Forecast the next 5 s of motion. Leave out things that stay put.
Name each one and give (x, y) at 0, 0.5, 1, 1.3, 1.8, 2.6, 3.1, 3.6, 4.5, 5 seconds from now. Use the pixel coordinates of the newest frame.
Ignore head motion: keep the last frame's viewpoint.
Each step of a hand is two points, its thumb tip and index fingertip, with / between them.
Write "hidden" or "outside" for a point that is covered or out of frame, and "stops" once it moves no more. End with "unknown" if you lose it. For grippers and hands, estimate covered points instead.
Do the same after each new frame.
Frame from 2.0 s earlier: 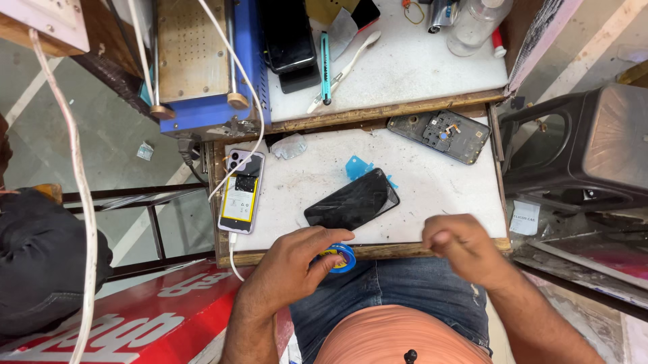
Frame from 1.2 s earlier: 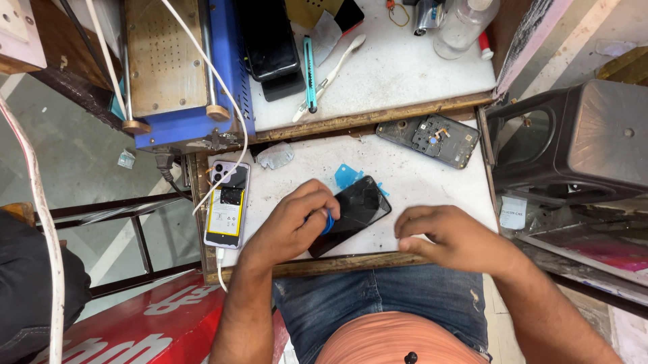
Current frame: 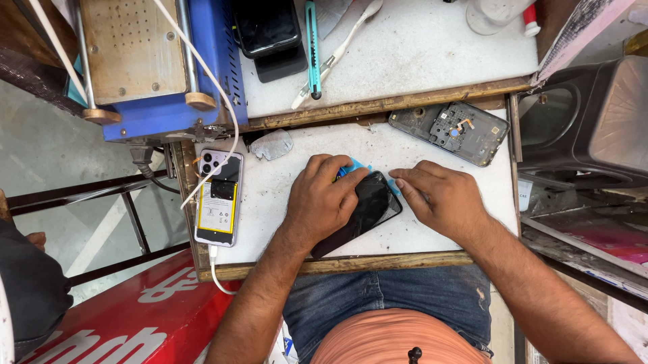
right hand: (397, 184)/(393, 175) (391, 226)/(393, 174) (396, 227)/(389, 176) (396, 227)/(388, 172) (398, 226)/(396, 178) (397, 226)/(395, 179) (397, 226)/(398, 179) (399, 225)/(400, 179) stops

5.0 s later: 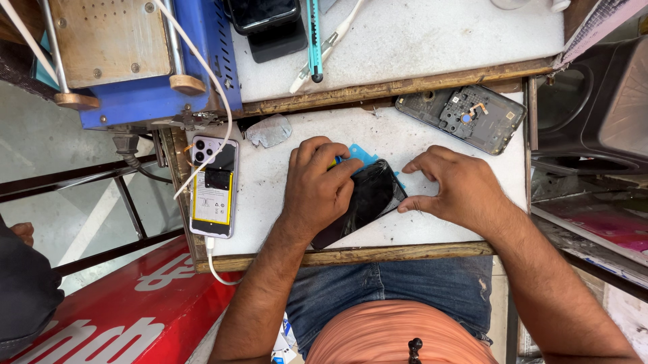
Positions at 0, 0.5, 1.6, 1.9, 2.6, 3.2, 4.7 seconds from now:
right hand: (400, 215)/(407, 169) (403, 212)/(411, 169) (404, 212)/(408, 171) (402, 211)/(415, 180) (402, 209)/(409, 172) stops

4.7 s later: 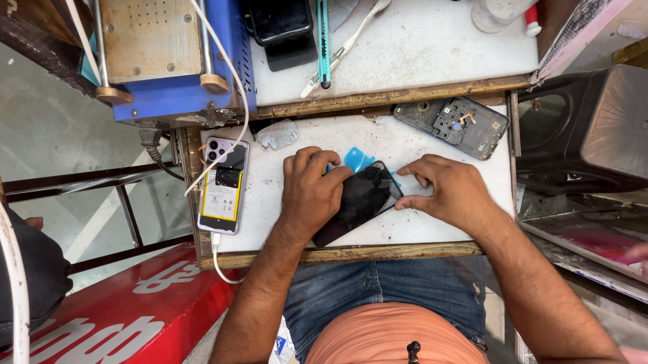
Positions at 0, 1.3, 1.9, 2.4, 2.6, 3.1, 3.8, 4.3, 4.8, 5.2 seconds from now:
round blue wire spool with yellow label: (327, 169) hidden hidden (332, 168) (331, 161) hidden hidden (311, 160) (330, 162) hidden
left hand: (342, 175)/(349, 172) (339, 173)/(344, 177) (338, 171)/(339, 178) (340, 173)/(360, 164) (356, 176)/(355, 164) (364, 167)/(360, 160) (336, 164)/(337, 153) (324, 180)/(330, 155) (353, 171)/(330, 152) (332, 169)/(336, 155)
right hand: (398, 212)/(402, 175) (399, 211)/(402, 175) (397, 211)/(399, 173) (397, 208)/(412, 186) (398, 208)/(412, 185) (397, 208)/(410, 184) (397, 208)/(410, 183) (397, 207)/(408, 183) (451, 168)/(432, 178) (440, 173)/(440, 167)

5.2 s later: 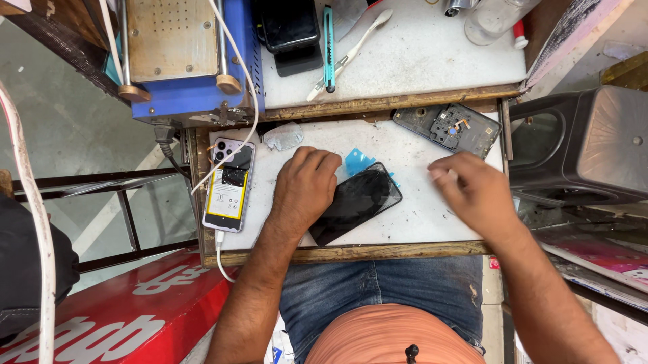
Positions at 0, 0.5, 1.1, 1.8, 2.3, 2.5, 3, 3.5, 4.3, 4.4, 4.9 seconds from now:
left hand: (333, 172)/(337, 158) (333, 176)/(352, 164) (340, 176)/(354, 170) (334, 173)/(341, 176) (332, 173)/(338, 179) (332, 172)/(338, 177) (332, 181)/(340, 168) (336, 179)/(341, 176) (336, 179)/(344, 173) (337, 180)/(345, 174) (329, 177)/(331, 184)
right hand: (437, 177)/(437, 171) (408, 171)/(402, 172) (393, 213)/(400, 172) (392, 209)/(384, 164) (392, 210)/(382, 164) (393, 209)/(396, 173) (395, 211)/(412, 187) (396, 209)/(404, 173) (395, 209)/(420, 190) (395, 209)/(421, 189) (393, 207)/(398, 174)

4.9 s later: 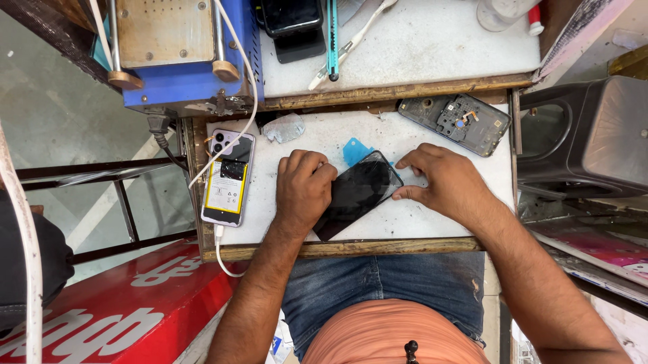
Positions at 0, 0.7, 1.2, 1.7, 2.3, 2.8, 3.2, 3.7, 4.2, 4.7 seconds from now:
left hand: (330, 169)/(332, 177) (337, 172)/(347, 163) (337, 168)/(340, 169) (328, 167)/(334, 170) (337, 172)/(346, 164) (331, 166)/(335, 172) (330, 165)/(333, 173) (381, 209)/(363, 162) (378, 211)/(360, 170) (380, 212)/(359, 172)
right hand: (395, 201)/(401, 167) (395, 199)/(427, 189) (396, 199)/(413, 169) (393, 194)/(417, 175) (394, 194)/(431, 183) (396, 194)/(421, 163) (400, 190)/(411, 162) (390, 147)/(402, 137) (372, 126)/(387, 115) (335, 114)/(349, 97)

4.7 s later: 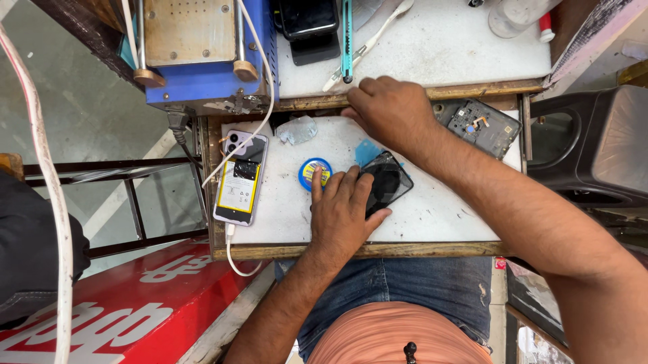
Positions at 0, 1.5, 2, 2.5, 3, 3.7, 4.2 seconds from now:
round blue wire spool with yellow label: (315, 175) (318, 145) (302, 155) (287, 164) stops
black phone with cracked screen: (368, 190) (361, 189) (360, 186) (358, 193) (358, 196) (384, 192) (396, 213)
blue plastic film: (368, 153) (368, 153) (368, 153) (357, 148) (353, 154) (363, 162) (363, 179)
left hand: (388, 214)/(368, 173) (341, 158)/(336, 143) (313, 148)/(301, 132) (353, 143)/(349, 122) (347, 163)/(333, 135) (390, 224)/(362, 184) (362, 181)/(356, 162)
right hand: (346, 116)/(360, 100) (316, 231)/(323, 207) (319, 236)/(318, 205) (402, 199)/(400, 186) (396, 160)/(388, 142) (423, 206)/(410, 174) (429, 183)/(375, 190)

